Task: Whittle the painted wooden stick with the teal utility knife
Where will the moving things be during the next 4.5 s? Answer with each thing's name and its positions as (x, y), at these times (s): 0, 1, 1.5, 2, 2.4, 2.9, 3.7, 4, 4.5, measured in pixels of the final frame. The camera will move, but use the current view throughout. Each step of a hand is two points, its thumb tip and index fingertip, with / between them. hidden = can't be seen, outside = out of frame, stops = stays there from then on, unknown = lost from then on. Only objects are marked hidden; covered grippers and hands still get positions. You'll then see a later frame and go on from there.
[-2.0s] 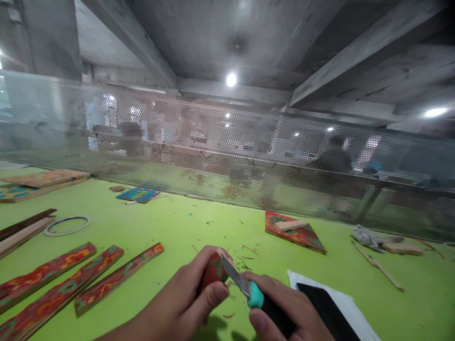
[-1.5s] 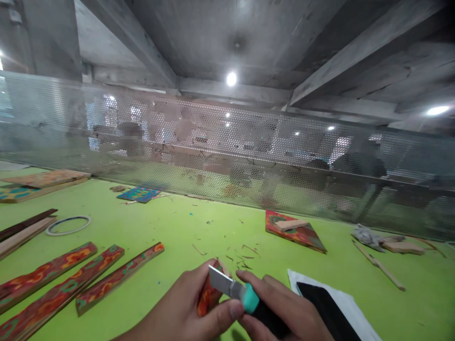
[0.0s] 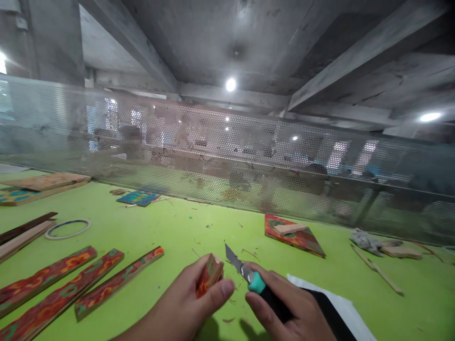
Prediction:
painted wooden stick: (210, 276) (214, 287) (219, 283) (218, 282) (216, 285) (216, 278) (212, 290) (209, 291) (213, 277)
teal and black utility knife: (260, 287) (258, 299) (250, 314) (247, 315) (248, 300) (266, 270) (251, 299) (248, 297) (255, 282)
left hand: (236, 282)/(228, 284) (254, 309)/(248, 294) (258, 331)/(243, 299) (243, 325)/(240, 284) (247, 296)/(233, 289) (237, 277)/(230, 295) (247, 294)/(237, 306) (247, 288)/(231, 312) (232, 266)/(227, 294)
right hand: (246, 294)/(239, 271) (243, 310)/(234, 281) (237, 338)/(228, 301) (238, 328)/(231, 307) (238, 312)/(235, 304) (254, 272)/(256, 276) (241, 312)/(237, 307) (239, 306)/(237, 304) (243, 288)/(242, 288)

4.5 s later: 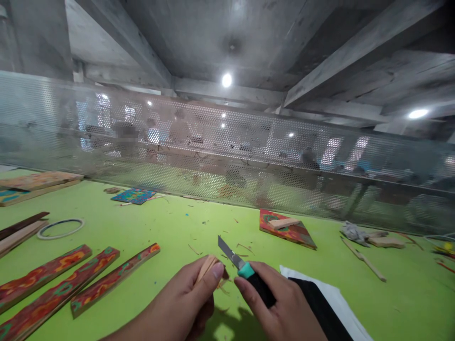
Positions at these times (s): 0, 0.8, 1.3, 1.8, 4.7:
painted wooden stick: (208, 271) (204, 287) (202, 296) (205, 282) (202, 275)
teal and black utility knife: (249, 275) (248, 299) (246, 302) (245, 285) (242, 292)
left hand: (226, 260)/(222, 287) (238, 299)/(228, 300) (241, 312)/(217, 312) (240, 282)/(212, 304) (231, 282)/(211, 280)
right hand: (237, 280)/(236, 281) (233, 322)/(236, 308) (234, 325)/(235, 308) (235, 297)/(235, 284) (227, 302)/(229, 304)

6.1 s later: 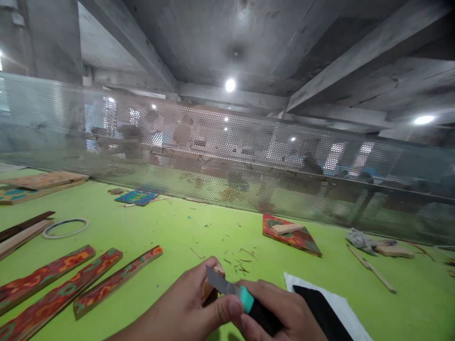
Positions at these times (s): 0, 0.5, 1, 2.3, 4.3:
painted wooden stick: (208, 292) (213, 284) (202, 263) (197, 294) (182, 324)
teal and black utility knife: (249, 302) (254, 285) hidden (253, 278) (228, 284)
left hand: (240, 300)/(222, 296) (247, 289)/(240, 292) (234, 269)/(226, 271) (234, 282)/(230, 270) (236, 292)/(222, 299)
right hand: (231, 316)/(231, 314) (240, 295)/(239, 283) unknown

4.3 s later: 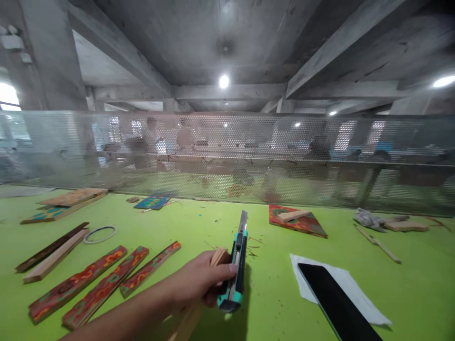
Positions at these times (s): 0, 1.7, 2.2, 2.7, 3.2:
painted wooden stick: (203, 294) (196, 304) (200, 298) (213, 251) (235, 258)
teal and black utility knife: (236, 262) (237, 260) (236, 261) (231, 246) (268, 237)
left hand: (242, 267)/(233, 275) (243, 265)/(229, 275) (245, 264)/(230, 276) (238, 248)/(225, 260) (253, 269)/(253, 253)

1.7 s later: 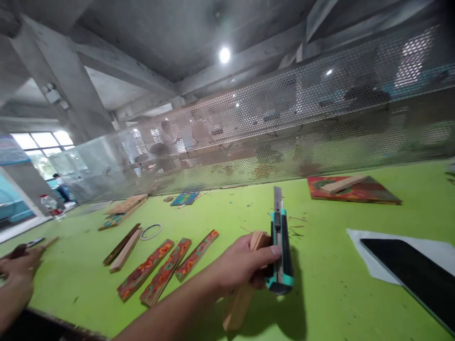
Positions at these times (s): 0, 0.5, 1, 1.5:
painted wooden stick: (245, 289) (247, 283) (251, 237) (277, 243)
teal and black utility knife: (279, 244) (279, 246) (270, 230) (315, 216)
left hand: (288, 249)/(274, 260) (291, 249)/(275, 261) (278, 232)/(266, 245) (302, 253)/(298, 235)

